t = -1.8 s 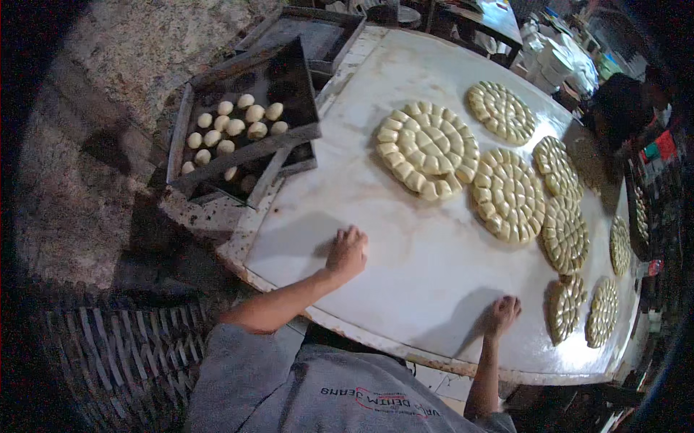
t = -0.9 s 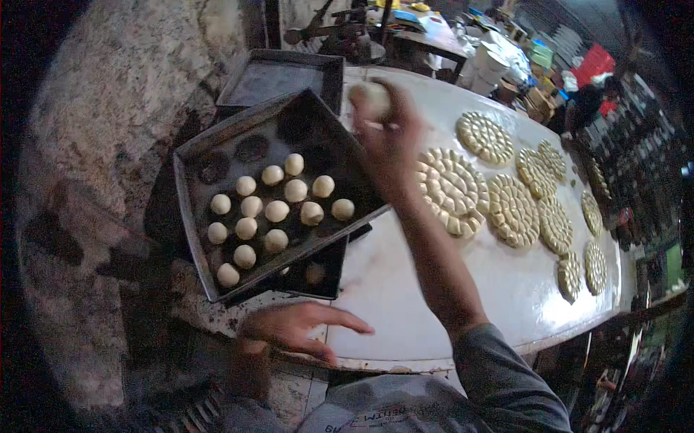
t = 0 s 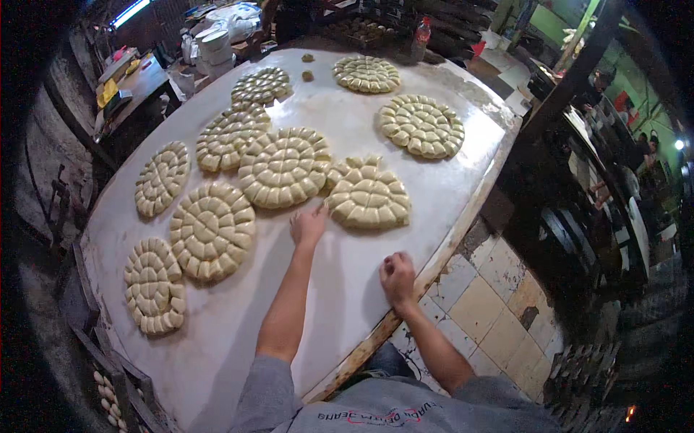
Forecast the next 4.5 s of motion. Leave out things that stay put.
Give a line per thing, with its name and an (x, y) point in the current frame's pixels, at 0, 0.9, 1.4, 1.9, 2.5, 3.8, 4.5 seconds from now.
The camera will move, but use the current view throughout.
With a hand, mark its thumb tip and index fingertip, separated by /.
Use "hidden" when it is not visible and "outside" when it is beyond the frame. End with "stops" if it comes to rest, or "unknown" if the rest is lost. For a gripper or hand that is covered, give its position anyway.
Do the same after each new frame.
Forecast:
pale dough ball: hidden (281, 209) (236, 347) (203, 351) (205, 353) (98, 390) (98, 390)
pale dough ball: hidden hidden (250, 348) (329, 276) (314, 245) (73, 365) hidden
left hand: (326, 208)/(320, 212) (278, 204)/(276, 198) (246, 350)/(243, 343) (211, 345)/(203, 343) (216, 342)/(222, 345) outside (306, 306)/(296, 291)
right hand: (385, 266)/(389, 263) (369, 272)/(372, 267) (258, 351)/(258, 341) (316, 285)/(321, 277) (318, 251)/(319, 251) (79, 373)/(67, 356) (389, 249)/(393, 246)

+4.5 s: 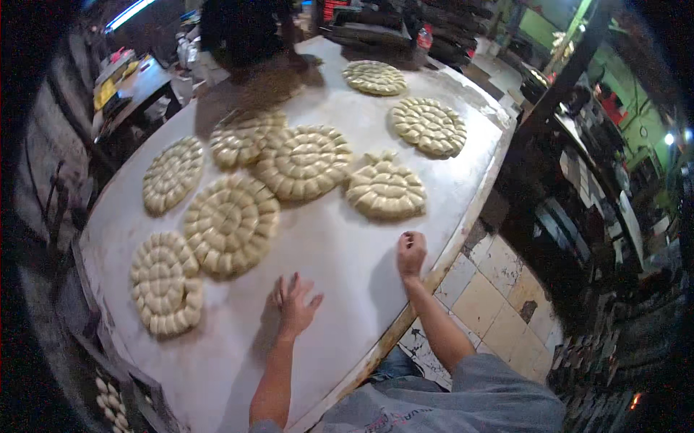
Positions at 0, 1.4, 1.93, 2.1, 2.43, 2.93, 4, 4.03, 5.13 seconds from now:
pale dough ball: hidden (247, 390) (257, 360) (247, 400) (235, 352) (227, 377) hidden hidden hidden
pale dough ball: hidden (314, 298) (318, 295) (366, 288) (325, 252) (335, 245) hidden hidden hidden
left hand: (323, 298)/(310, 284) (243, 373)/(246, 376) (261, 354)/(259, 357) (246, 389)/(244, 392) (235, 352)/(234, 355) (235, 375)/(229, 370) (275, 427)/(267, 413) (273, 420)/(266, 408) (345, 195)/(334, 191)
right hand: (399, 237)/(402, 235) (313, 308)/(314, 293) (309, 298)/(308, 291) (353, 293)/(351, 280) (315, 258)/(316, 254) (327, 250)/(331, 240) (230, 349)/(231, 339) (262, 342)/(264, 335) (350, 294)/(351, 287)

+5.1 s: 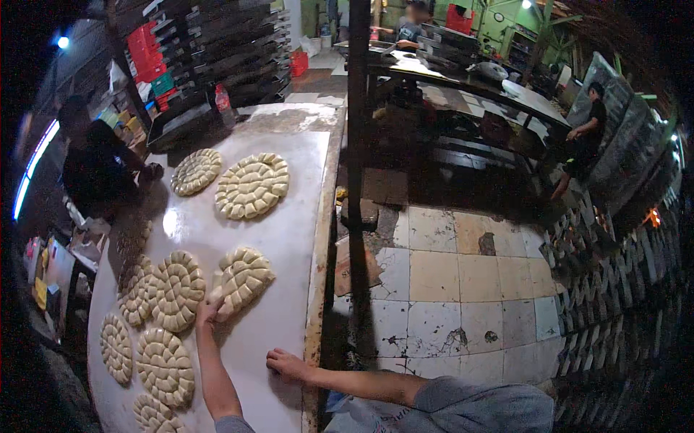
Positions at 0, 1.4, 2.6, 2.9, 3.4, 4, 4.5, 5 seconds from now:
pale dough ball: (217, 300) outside outside hidden hidden hidden hidden hidden
pale dough ball: hidden (280, 385) (262, 344) (279, 360) hidden hidden hidden hidden
left hand: (226, 297)/(220, 296) outside outside unknown
right hand: (276, 371)/(273, 366) (275, 392)/(269, 375) (260, 349)/(258, 345) (278, 366)/(267, 355) unknown

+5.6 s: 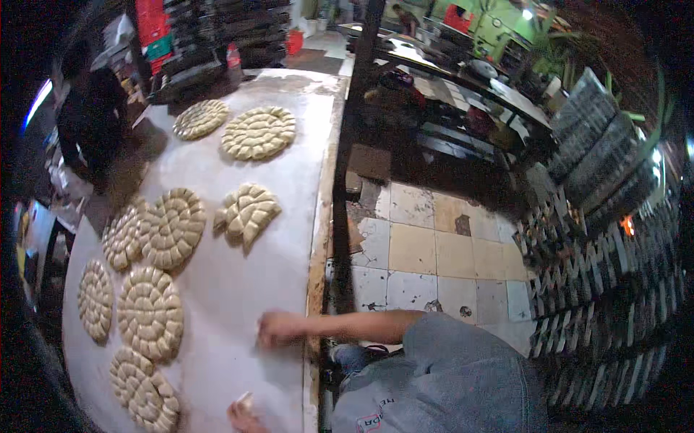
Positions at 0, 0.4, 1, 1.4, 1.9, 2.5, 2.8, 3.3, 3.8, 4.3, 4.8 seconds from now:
dark metal tray of dough balls: hidden hidden hidden hidden hidden hidden hidden outside (154, 415) (165, 263) outside
pale dough ball: (244, 404) (221, 400) (247, 430) outside hidden hidden hidden hidden (89, 368) (125, 201) outside
pale dough ball: (264, 328) (229, 293) (228, 313) (239, 258) (259, 314) hidden hidden outside (91, 310) (161, 147) (99, 379)
left hand: (245, 403)/(242, 403) (223, 389)/(219, 393) (230, 390)/(235, 390) (264, 431)/outside unknown
right hand: (268, 346)/(269, 335) (232, 303)/(227, 296) (234, 300)/(233, 297) (242, 274)/(235, 270) (261, 319)/(251, 315) unknown

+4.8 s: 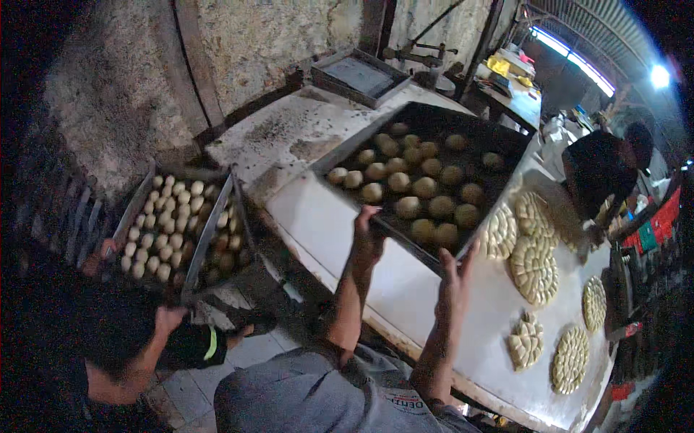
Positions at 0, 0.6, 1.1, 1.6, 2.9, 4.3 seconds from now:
dark metal tray of dough balls: (423, 184) (301, 146) stops
pale dough ball: (455, 142) (317, 128) hidden hidden (307, 120) (307, 120)
pale dough ball: (492, 161) (344, 136) hidden hidden (332, 126) (332, 126)
pale dough ball: hidden hidden hidden hidden (379, 246) (301, 121)
pale dough ball: hidden hidden hidden (518, 357) (452, 297) (371, 182)
left hand: (375, 210)/(383, 213) (272, 157)/(283, 162) (336, 158)/(346, 159) (374, 257)/(374, 259) (390, 246)/(388, 248) (310, 119)/(307, 117)
right hand: (447, 254)/(476, 233) (361, 201)/(368, 193) (453, 344)/(459, 345) (525, 348)/(521, 360) (449, 288)/(454, 289) (367, 179)/(379, 177)

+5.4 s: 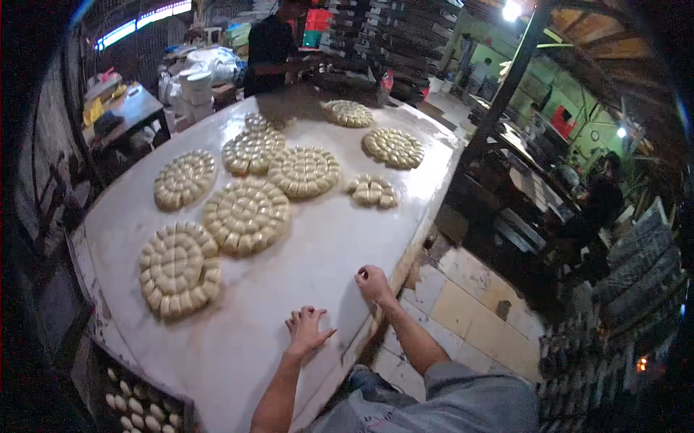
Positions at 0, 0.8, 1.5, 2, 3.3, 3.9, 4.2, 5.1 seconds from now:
pale dough ball: hidden (335, 195) (314, 328) (241, 377) (245, 367) outside outside hidden
pale dough ball: hidden hidden (345, 232) (341, 300) (325, 272) hidden (117, 410) hidden
left hand: (335, 333)/(324, 314) (342, 188)/(333, 185) (310, 328)/(307, 324) (247, 376)/(238, 369) (252, 359)/(238, 357) outside outside (337, 242)/(328, 233)
right hand: (355, 276)/(359, 274) (360, 246)/(363, 246) (332, 243)/(336, 240) (339, 301)/(338, 289) (313, 276)/(317, 269) unknown

